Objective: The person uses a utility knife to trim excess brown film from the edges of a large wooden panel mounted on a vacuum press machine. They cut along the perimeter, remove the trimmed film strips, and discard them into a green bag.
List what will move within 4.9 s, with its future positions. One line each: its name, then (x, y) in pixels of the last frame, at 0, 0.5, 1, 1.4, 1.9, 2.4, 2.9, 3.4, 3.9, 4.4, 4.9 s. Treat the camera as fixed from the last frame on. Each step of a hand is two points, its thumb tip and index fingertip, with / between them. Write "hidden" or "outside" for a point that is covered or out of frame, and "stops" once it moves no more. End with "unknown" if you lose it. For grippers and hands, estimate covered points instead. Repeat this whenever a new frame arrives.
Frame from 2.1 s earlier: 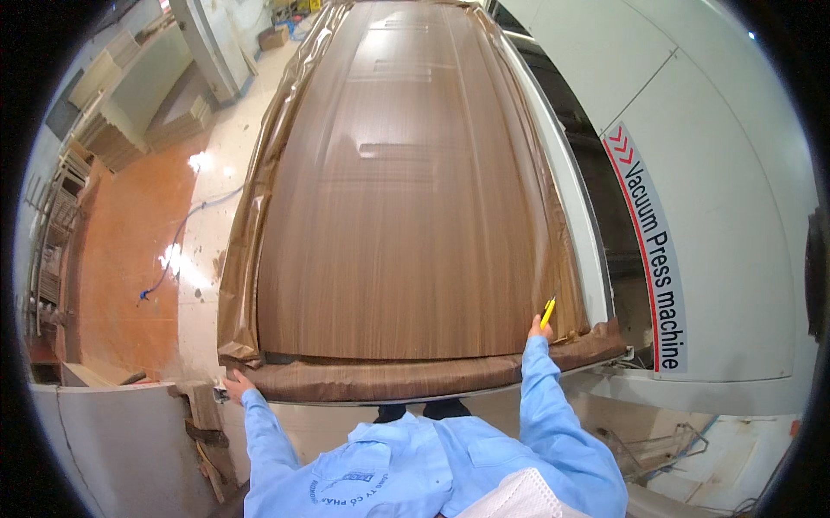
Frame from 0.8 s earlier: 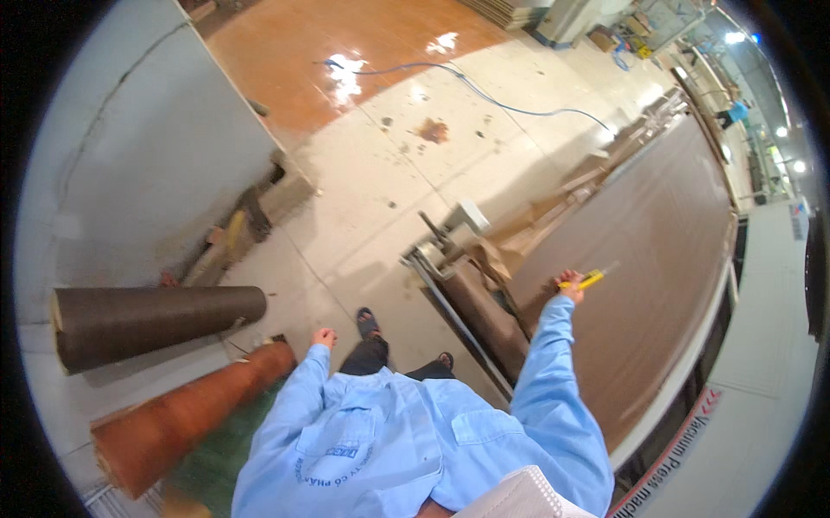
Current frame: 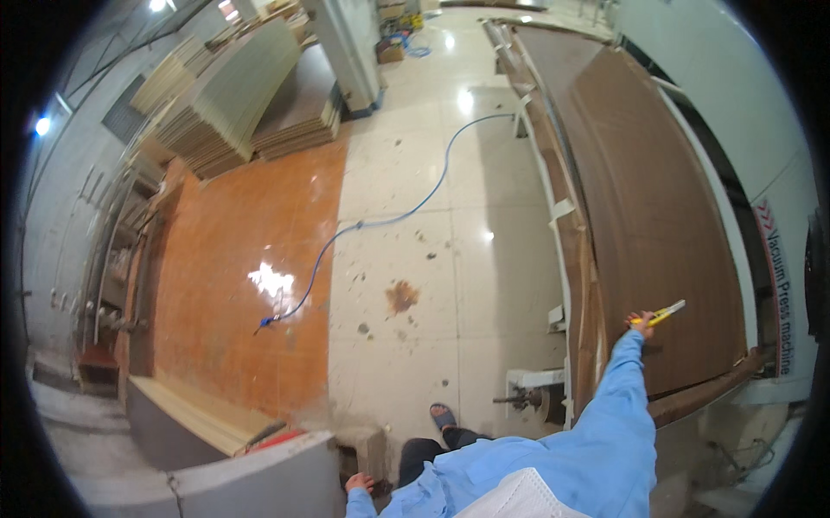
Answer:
yellow utility knife: (663, 315) (573, 208) (554, 124) (543, 56) (614, 55) (637, 70) (637, 80) (626, 76) (625, 71) (597, 39) (601, 44)
left hand: (364, 472)/(366, 472) (341, 333)/(343, 337) (396, 149)/(397, 153) (399, 145)/(400, 149) (478, 22)/(478, 23) (512, 24)/(510, 24) (511, 25)/(510, 23) (528, 19)/(529, 18) (604, 51)/(601, 52) (607, 45)/(606, 45) (607, 45)/(606, 46)
right hand: (650, 307)/(641, 309) (560, 208)/(555, 215) (542, 117)/(537, 123) (533, 54)/(529, 58) (606, 53)/(607, 61) (631, 68)/(633, 76) (633, 79)/(637, 85) (623, 75)/(626, 80) (622, 70)/(625, 74) (598, 40)/(600, 39) (601, 45)/(603, 44)

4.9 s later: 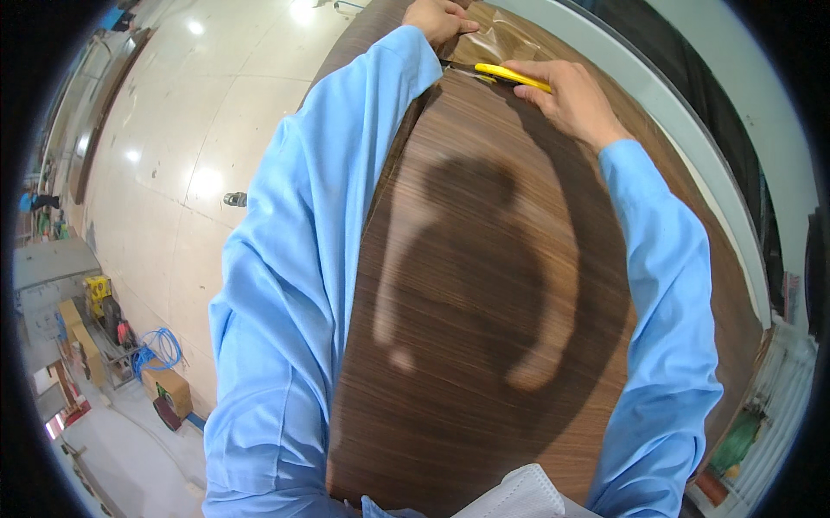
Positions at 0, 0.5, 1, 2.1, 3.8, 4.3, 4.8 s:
yellow utility knife: (508, 76) (493, 65) (591, 127) (727, 279) (744, 324) (750, 337) (752, 347)
left hand: (476, 23)/(473, 26) (473, 15)/(473, 17) (466, 11)/(463, 14) (597, 312)/(606, 278) (701, 382)/(701, 365) (697, 384)/(701, 371) (702, 383)/(705, 372)
right hand: (519, 86)/(508, 63) (514, 77)/(500, 56) (613, 137)/(600, 117) (738, 282)/(736, 276) (753, 321)/(752, 317) (757, 336)/(755, 333) (758, 347)/(757, 345)

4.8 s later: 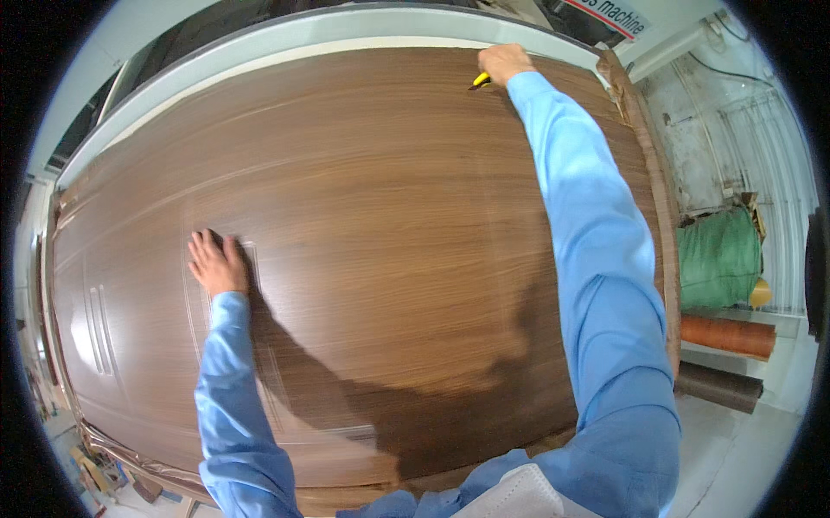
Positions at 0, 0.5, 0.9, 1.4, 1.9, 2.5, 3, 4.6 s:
yellow utility knife: (481, 79) (541, 87) (628, 119) (633, 122) (639, 79) (558, 77) hidden (603, 480)
brown film strip: (272, 88) (272, 88) (272, 88) (272, 88) (272, 88) (358, 82) hidden hidden
left hand: (242, 235)/(218, 221) (338, 225)/(313, 205) (326, 230)/(305, 210) unknown
right hand: (488, 65)/(494, 66) (549, 72)/(547, 73) (633, 108)/(633, 109) (638, 111)/(638, 112) (633, 92)/(637, 90) (559, 85)/(561, 74) unknown

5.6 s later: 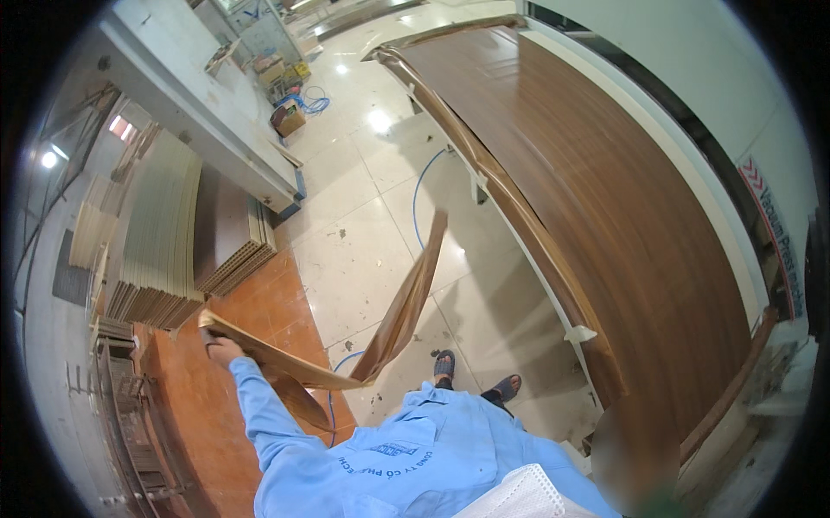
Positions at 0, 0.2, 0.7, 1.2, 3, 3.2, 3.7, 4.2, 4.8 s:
brown film strip: (344, 378) (334, 378) (375, 327) (427, 310) (281, 219) (253, 196) (273, 172) (398, 139) (381, 103)
brown film strip: (512, 207) (512, 207) (512, 207) (512, 207) (230, 110) (223, 104) (337, 101) (389, 88) (391, 83)
left hand: (216, 337)/(209, 334) (280, 331)/(275, 321) (358, 327)/(361, 317) (439, 287)/(447, 290) (97, 251)/(83, 255) (127, 206)/(111, 202) (259, 106)/(253, 108) (299, 115)/(301, 118) (369, 62)/(373, 72)
right hand: (527, 435)/(534, 426) (521, 442)/(528, 431) (528, 420)/(536, 413) (603, 377)/(595, 374) (428, 126)/(439, 95) (339, 71)/(335, 28) (273, 118)/(262, 116) (375, 76)/(379, 73) (387, 80)/(395, 72)

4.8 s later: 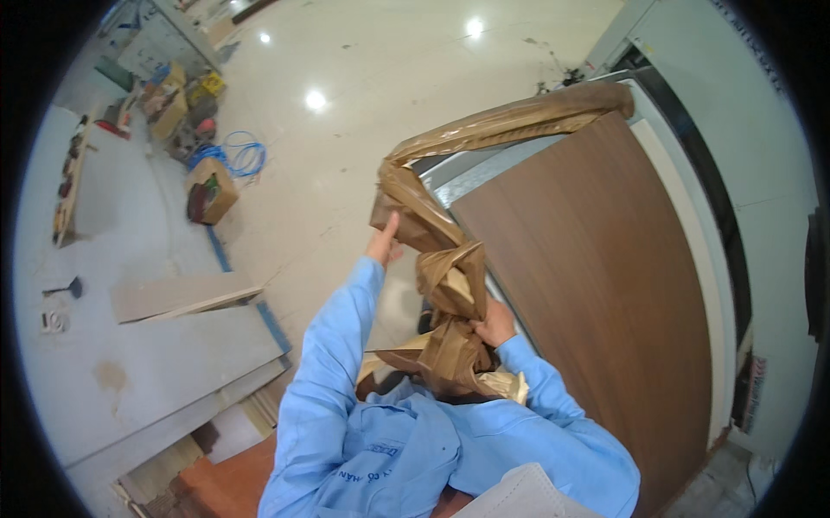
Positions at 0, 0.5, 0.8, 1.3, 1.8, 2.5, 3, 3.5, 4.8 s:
brown film strip: (447, 343) (382, 276) (274, 244) (252, 244) (327, 406) outside outside outside outside
brown film strip: (428, 233) (301, 148) (245, 120) (277, 124) (473, 367) outside outside outside outside
left hand: (394, 217)/(396, 225) (264, 144)/(270, 129) (227, 220)/(242, 182) (203, 167)/(222, 142) (334, 48)/(377, 22) outside outside outside outside
right hand: (469, 322)/(477, 292) (433, 249)/(405, 201) (262, 225)/(243, 165) (245, 197)/(275, 145) (368, 427)/(431, 402) outside outside outside outside

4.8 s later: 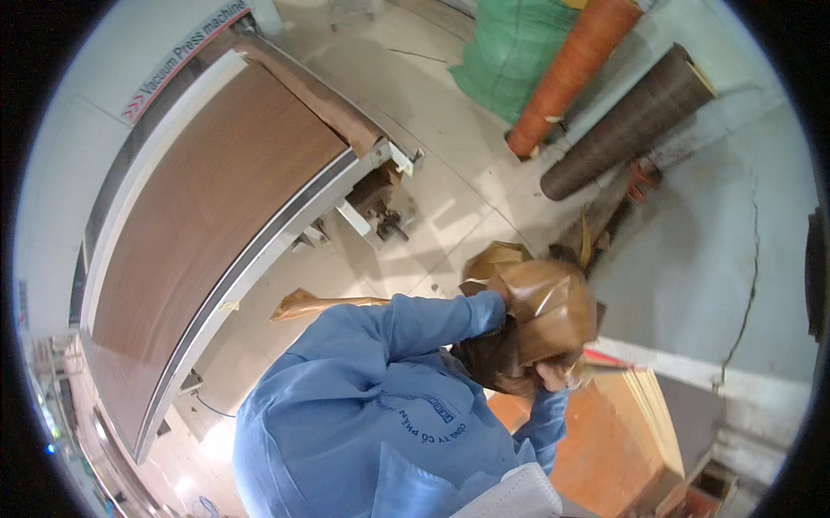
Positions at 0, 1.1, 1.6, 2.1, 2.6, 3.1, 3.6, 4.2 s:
brown film strip: (525, 324) (561, 204) (551, 211) (546, 259) (545, 255) (548, 240) (546, 244) (512, 279)
brown film strip: (538, 317) (554, 194) (545, 199) (546, 254) (548, 251) (550, 235) (548, 240) (497, 262)
yellowish film scrap: (585, 241) (585, 241) (585, 241) (585, 238) (590, 238) hidden hidden (549, 240)
left hand: (532, 304)/(536, 296) (548, 220)/(555, 225) (559, 218)/(552, 228) (538, 244)/(534, 249) (484, 258)/(478, 281) (552, 211)/(546, 218) (544, 228)/(538, 236) (480, 169)/(480, 185)
right hand: (527, 359)/(540, 347) (555, 231)/(557, 216) (565, 228)/(551, 238) (577, 280)/(576, 278) (570, 277)/(570, 279) (543, 267)/(531, 263) (576, 256)/(580, 249) (549, 294)/(537, 286)

